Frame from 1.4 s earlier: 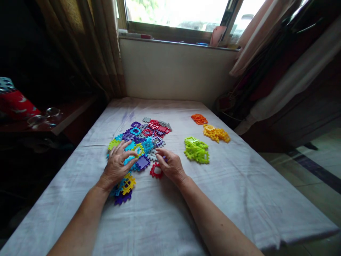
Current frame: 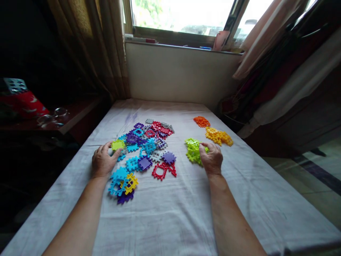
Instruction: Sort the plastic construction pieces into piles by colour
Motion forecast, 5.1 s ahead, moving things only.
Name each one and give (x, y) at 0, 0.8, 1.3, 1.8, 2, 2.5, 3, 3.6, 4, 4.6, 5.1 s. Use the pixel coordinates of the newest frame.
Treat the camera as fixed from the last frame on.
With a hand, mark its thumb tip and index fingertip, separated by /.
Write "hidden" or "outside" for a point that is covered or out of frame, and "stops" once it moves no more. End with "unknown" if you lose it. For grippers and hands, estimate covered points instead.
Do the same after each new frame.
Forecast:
lime green solid square piece: (118, 145) (169, 144) (201, 144) (201, 144) (201, 144) hidden hidden hidden hidden hidden hidden
small lime green piece: hidden (119, 144) (118, 143) (115, 145) (110, 146) (185, 145) hidden hidden hidden hidden hidden
pile of lime green pieces: (194, 151) (194, 151) (194, 151) (194, 151) (194, 151) (194, 151) (194, 151) (194, 151) (197, 149) (185, 124) (181, 119)
left hand: (118, 148)/(112, 143) (137, 154)/(136, 147) (117, 144)/(111, 142) (115, 147)/(113, 143) (111, 145)/(111, 141) (180, 144)/(181, 140) (162, 144)/(161, 137) (125, 161)/(118, 147) (142, 166)/(139, 150) (132, 157)/(133, 147) (131, 157)/(132, 148)
right hand: (201, 145)/(198, 145) (178, 147)/(175, 147) (210, 147)/(208, 147) (209, 146)/(207, 146) (211, 145)/(208, 144) (216, 145)/(213, 142) (213, 145)/(209, 142) (209, 144)/(205, 141) (183, 165)/(188, 147) (177, 133)/(180, 123) (172, 123)/(175, 118)

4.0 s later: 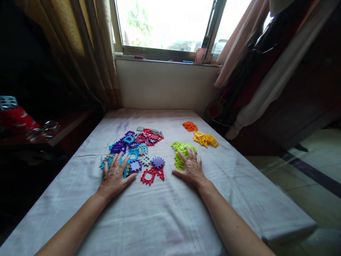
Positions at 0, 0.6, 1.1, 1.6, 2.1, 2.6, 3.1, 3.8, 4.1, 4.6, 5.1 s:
pile of lime green pieces: (184, 153) (174, 130) (171, 126) stops
red square frame piece: (148, 177) (148, 177) (148, 177) (148, 177) (148, 177) (148, 177) (148, 177) (152, 190) (149, 177) (133, 161) (133, 161)
purple solid square piece: (158, 162) (158, 162) (158, 162) (158, 162) (158, 162) (158, 162) (158, 162) (165, 168) (168, 169) stops
grey window lattice piece: (143, 150) (143, 150) (143, 150) (143, 150) (143, 150) (143, 150) (143, 150) (143, 150) (143, 150) (150, 165) (184, 154)
heap of mixed colour pieces: (133, 151) (133, 151) (133, 151) (134, 153) (132, 156) (136, 164) (138, 165) (136, 162) stops
left hand: (133, 173)/(130, 157) (122, 165)/(123, 155) (121, 165)/(122, 156) (120, 163)/(121, 155) (120, 162)/(119, 153) (122, 162)/(117, 152) (122, 161)/(118, 151) (150, 189)/(151, 174) (150, 182)/(149, 169) (104, 158)/(103, 152) (103, 159)/(101, 154)
right hand: (173, 169)/(177, 151) (167, 139)/(170, 130) (163, 129)/(165, 125) (134, 134)/(136, 131) (127, 135)/(129, 131) (132, 141)/(132, 140) (156, 143)/(156, 140) (159, 173)/(160, 162) (164, 169)/(163, 163) (148, 172)/(151, 167) (190, 151)/(188, 153)

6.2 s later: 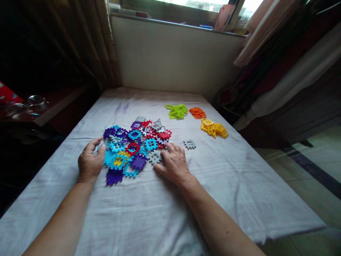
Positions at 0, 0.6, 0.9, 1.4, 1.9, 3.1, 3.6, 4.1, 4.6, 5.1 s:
purple solid square piece: (174, 158) (174, 158) (168, 160) (155, 165) stops
grey perforated square piece: (155, 157) (190, 144) (190, 144) (190, 144) (190, 144) hidden hidden hidden hidden hidden
small grey toothed piece: (171, 146) (171, 146) (171, 146) (163, 149) (166, 152) (184, 133) (187, 133) hidden hidden hidden
grey toothed piece: hidden hidden hidden hidden (159, 129) (159, 129) (159, 127) (173, 130) (188, 133) hidden
grey solid piece: hidden hidden hidden hidden hidden hidden hidden (161, 127) (160, 128) (181, 132)
right hand: (154, 166)/(159, 156) (187, 147)/(192, 140) (166, 164)/(167, 154) (168, 153)/(167, 147) (168, 157)/(169, 152) (180, 135)/(184, 130) (158, 129)/(159, 125) unknown

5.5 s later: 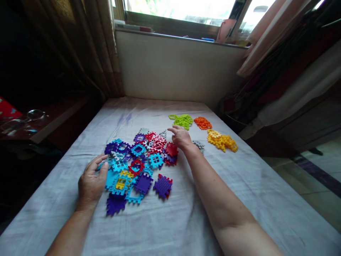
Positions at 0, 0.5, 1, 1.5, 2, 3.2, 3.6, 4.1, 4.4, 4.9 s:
grey triangle piece: (163, 134) (170, 133) (196, 146) (195, 146) hidden hidden hidden hidden hidden hidden
grey solid square piece: (144, 132) (144, 132) (144, 132) (144, 132) (145, 131) (195, 149) (196, 152) hidden hidden hidden
grey square frame piece: hidden hidden hidden hidden hidden (105, 159) (122, 166) (170, 145) (199, 144) (196, 149)
left hand: (106, 163)/(106, 157) (105, 163)/(106, 157) (104, 163)/(105, 157) (99, 163)/(100, 156) (98, 163)/(97, 156) (99, 162)/(95, 160) (117, 169)/(116, 164) (124, 169)/(121, 159) (122, 169)/(122, 166) (123, 169)/(124, 167)
right hand: (174, 136)/(168, 130) (176, 136)/(176, 135) (200, 147)/(202, 148) (151, 133)/(151, 128) (147, 129)/(147, 128) (200, 141)/(197, 139) (160, 159)/(155, 151) (174, 145)/(173, 148) (204, 141)/(201, 141) (205, 141)/(205, 139)

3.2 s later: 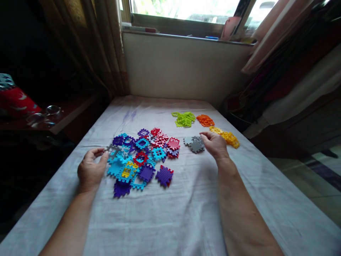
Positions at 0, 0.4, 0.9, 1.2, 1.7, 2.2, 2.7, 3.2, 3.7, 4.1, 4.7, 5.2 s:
grey square frame piece: (112, 150) (128, 155) (171, 138) (200, 138) (197, 144) (197, 144) hidden hidden hidden hidden hidden hidden
grey lattice piece: hidden hidden hidden (132, 157) (131, 157) (144, 156) (199, 142) (198, 146) hidden hidden hidden hidden
pile of grey pieces: (195, 144) (195, 144) (195, 144) (195, 144) (195, 144) (195, 144) (195, 144) (195, 144) (190, 141) (189, 140) (188, 140) (183, 136)
heap of mixed colour pieces: (142, 158) (142, 158) (142, 158) (142, 158) (142, 158) (142, 158) (142, 158) (142, 158) (142, 158) (142, 158) (139, 155) (132, 160)
left hand: (107, 152)/(104, 150) (123, 157)/(123, 154) (130, 160)/(127, 151) (127, 159)/(128, 157) (129, 160)/(129, 158) (137, 164)/(139, 159) (146, 175)/(146, 162) (144, 176)/(145, 168) (141, 173)/(142, 166) (141, 172)/(143, 166) (172, 157)/(172, 148) (169, 152)/(169, 142)
right hand: (201, 136)/(198, 135) (162, 151)/(158, 144) (176, 138)/(175, 141) (205, 137)/(203, 137) (206, 136)/(206, 135) (152, 155)/(152, 154) (206, 141)/(202, 139) (204, 145)/(204, 144) (183, 147)/(189, 136) (182, 143)/(186, 137) (182, 143)/(185, 137) (179, 142)/(180, 135)

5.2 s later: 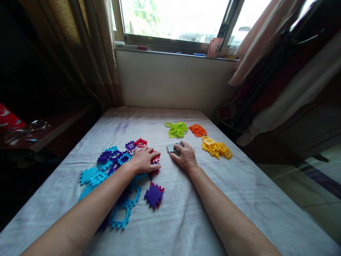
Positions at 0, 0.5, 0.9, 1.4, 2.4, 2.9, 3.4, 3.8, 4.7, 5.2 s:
pile of grey pieces: (175, 149) (174, 149) (153, 142) (146, 129) (149, 131) stops
heap of mixed colour pieces: (120, 178) (118, 182) (117, 181) (118, 182) (123, 186) stops
left hand: (160, 167)/(161, 155) (149, 155)/(147, 145) (143, 159)/(142, 151) (142, 161)/(141, 153) (111, 168)/(110, 160) (94, 161)/(95, 156) (96, 162)/(97, 157) (97, 162)/(99, 158) (116, 172)/(122, 165) (119, 173)/(124, 164)
right hand: (172, 154)/(173, 147) (173, 155)/(178, 143) (152, 149)/(157, 137) (145, 132)/(153, 125) (149, 168)/(146, 163) (143, 150)/(142, 150) (153, 138)/(150, 138) (132, 170)/(138, 165) stops

